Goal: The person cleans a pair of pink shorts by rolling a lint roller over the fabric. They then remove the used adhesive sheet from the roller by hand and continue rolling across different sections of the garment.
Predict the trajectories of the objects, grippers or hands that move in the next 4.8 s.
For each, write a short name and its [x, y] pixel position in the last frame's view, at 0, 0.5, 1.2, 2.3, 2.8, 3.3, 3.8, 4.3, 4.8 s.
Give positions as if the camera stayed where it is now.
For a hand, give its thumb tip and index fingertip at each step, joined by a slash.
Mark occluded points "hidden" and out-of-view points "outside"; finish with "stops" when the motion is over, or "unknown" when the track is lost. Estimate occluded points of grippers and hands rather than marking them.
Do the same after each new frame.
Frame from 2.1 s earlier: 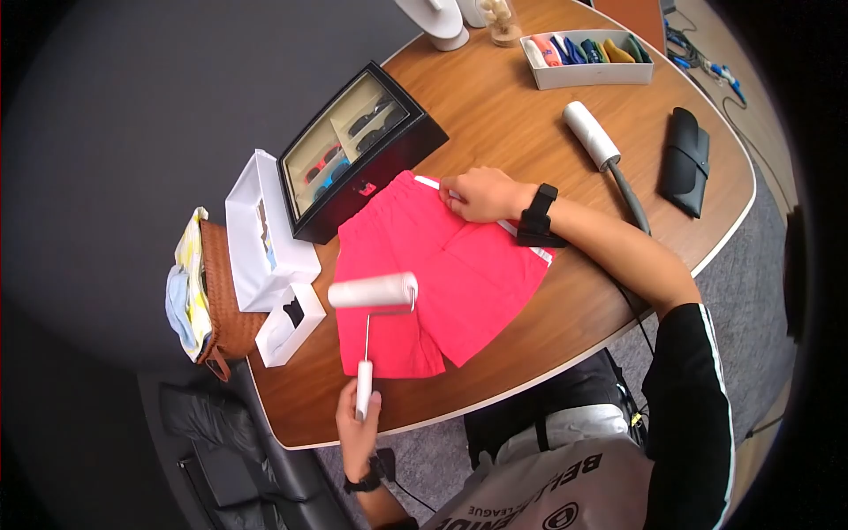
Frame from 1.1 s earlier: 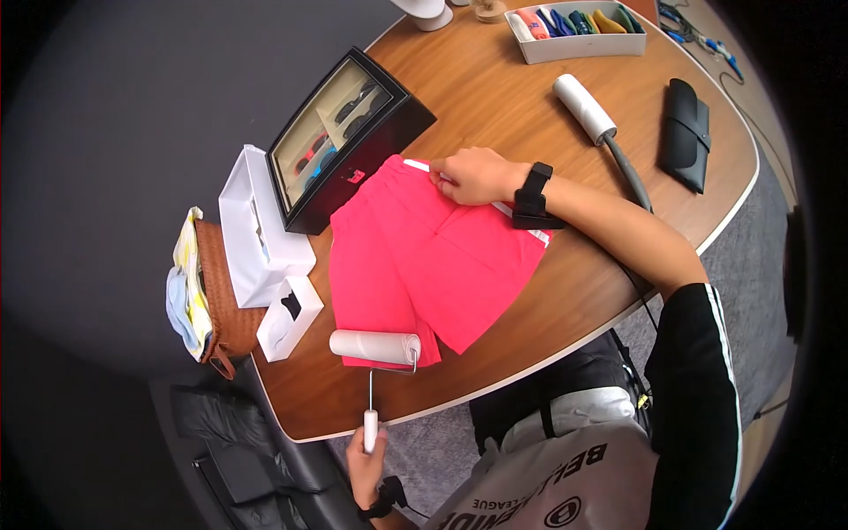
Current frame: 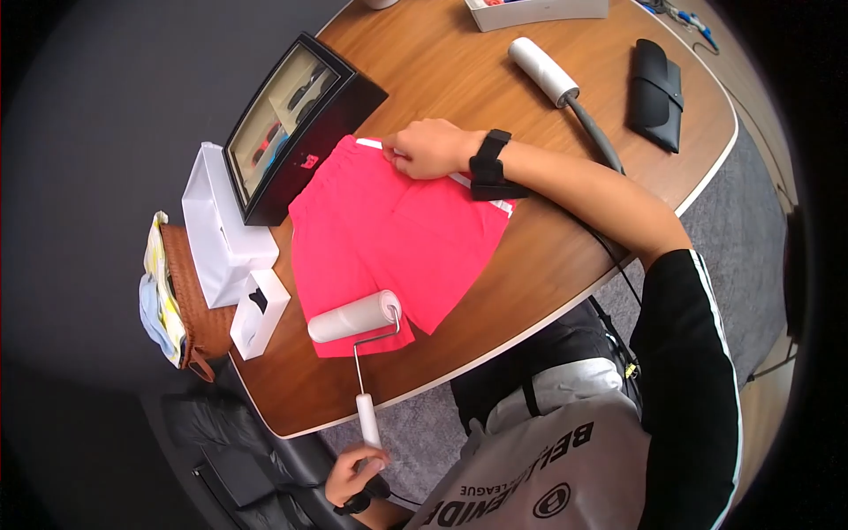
large white lint roller with metal frame: [354, 318] [322, 226] [321, 216] stops
left hand: [380, 460]/[385, 457] [356, 379]/[362, 368] [367, 359]/[358, 341] [376, 333]/[360, 329] stops

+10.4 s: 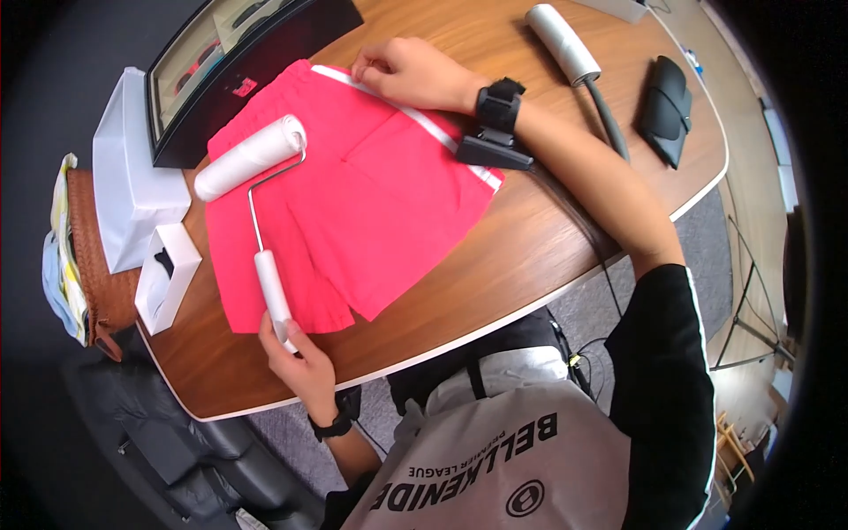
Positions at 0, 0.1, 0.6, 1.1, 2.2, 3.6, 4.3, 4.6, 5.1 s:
large white lint roller with metal frame: [249, 159] [252, 170] [288, 304] [240, 190] [255, 304] [310, 113] [313, 123] [322, 113] [314, 125]
left hand: [290, 323]/[271, 309] [296, 335]/[277, 321] [340, 430]/[322, 422] [304, 356]/[272, 333] [383, 409]/[344, 379] [227, 187]/[227, 190] [236, 193]/[223, 198] stops
right hand: [364, 74]/[362, 73] [363, 74]/[361, 73] [363, 72]/[360, 77] [365, 69]/[363, 75] [380, 357]/[376, 346] [434, 179]/[406, 133] [486, 191]/[421, 133] [473, 174]/[427, 110] [505, 226]/[431, 164]

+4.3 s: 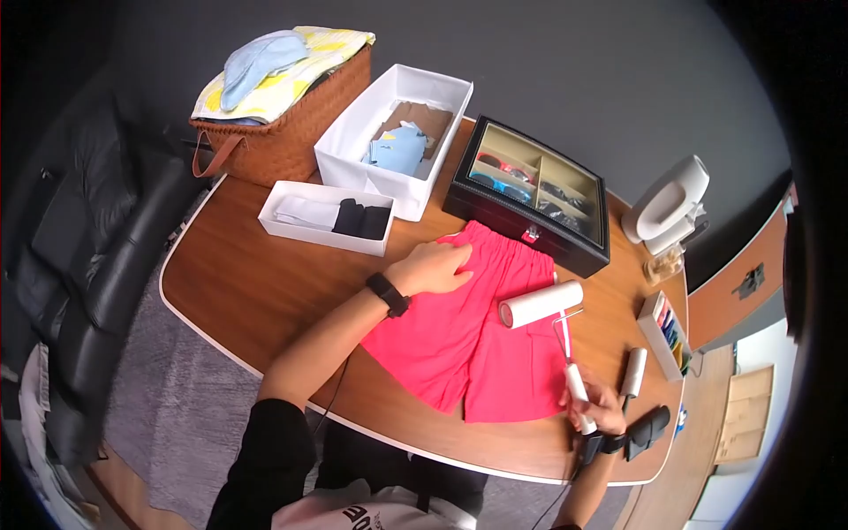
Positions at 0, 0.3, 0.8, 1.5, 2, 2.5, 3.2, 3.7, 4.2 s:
right hand: [577, 410]/[571, 364] [571, 398]/[575, 355] [568, 428]/[558, 379] [569, 407]/[558, 371] [561, 408]/[550, 378] [557, 424]/[542, 404] [555, 412]/[545, 384] [556, 413]/[546, 387] [554, 414]/[552, 365]

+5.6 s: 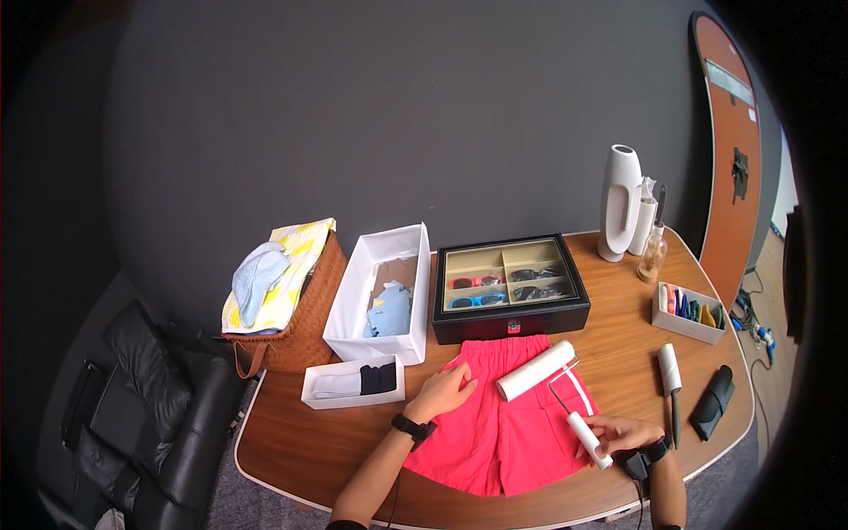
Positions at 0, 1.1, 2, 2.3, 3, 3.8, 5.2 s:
large white lint roller with metal frame: [537, 371] [536, 369] [534, 366] [540, 366] [548, 370] [565, 397] [540, 373]
right hand: [598, 455]/[576, 421] [595, 453]/[576, 422] [596, 451]/[579, 409] [598, 449]/[579, 412] [601, 435]/[581, 435] [623, 451]/[596, 462] [610, 436]/[592, 444]

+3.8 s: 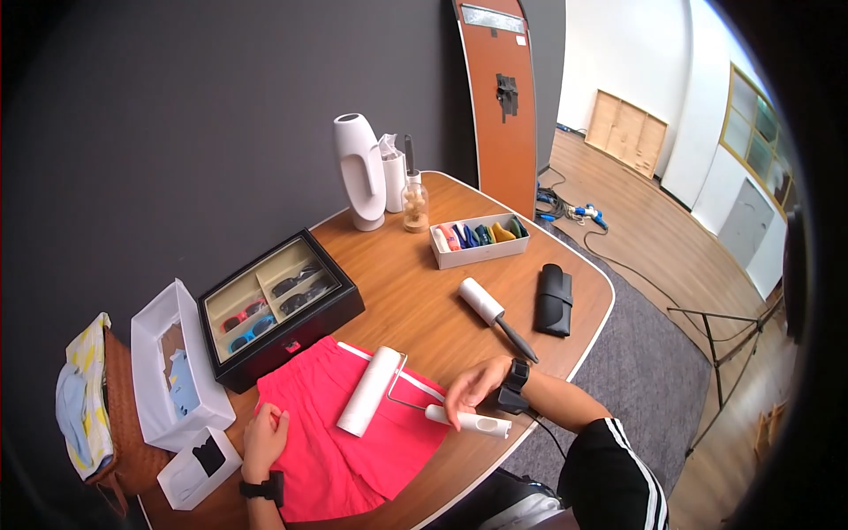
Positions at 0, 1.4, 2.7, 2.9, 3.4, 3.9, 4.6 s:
large white lint roller with metal frame: [370, 392] [336, 379] [325, 375] [333, 376] [341, 378] [326, 375] [324, 372]
right hand: [468, 409]/[449, 429] [446, 399]/[434, 414] [440, 403]/[419, 414] [441, 410]/[426, 419] [447, 411]/[439, 421] [437, 408]/[418, 417] [431, 406]/[416, 416]

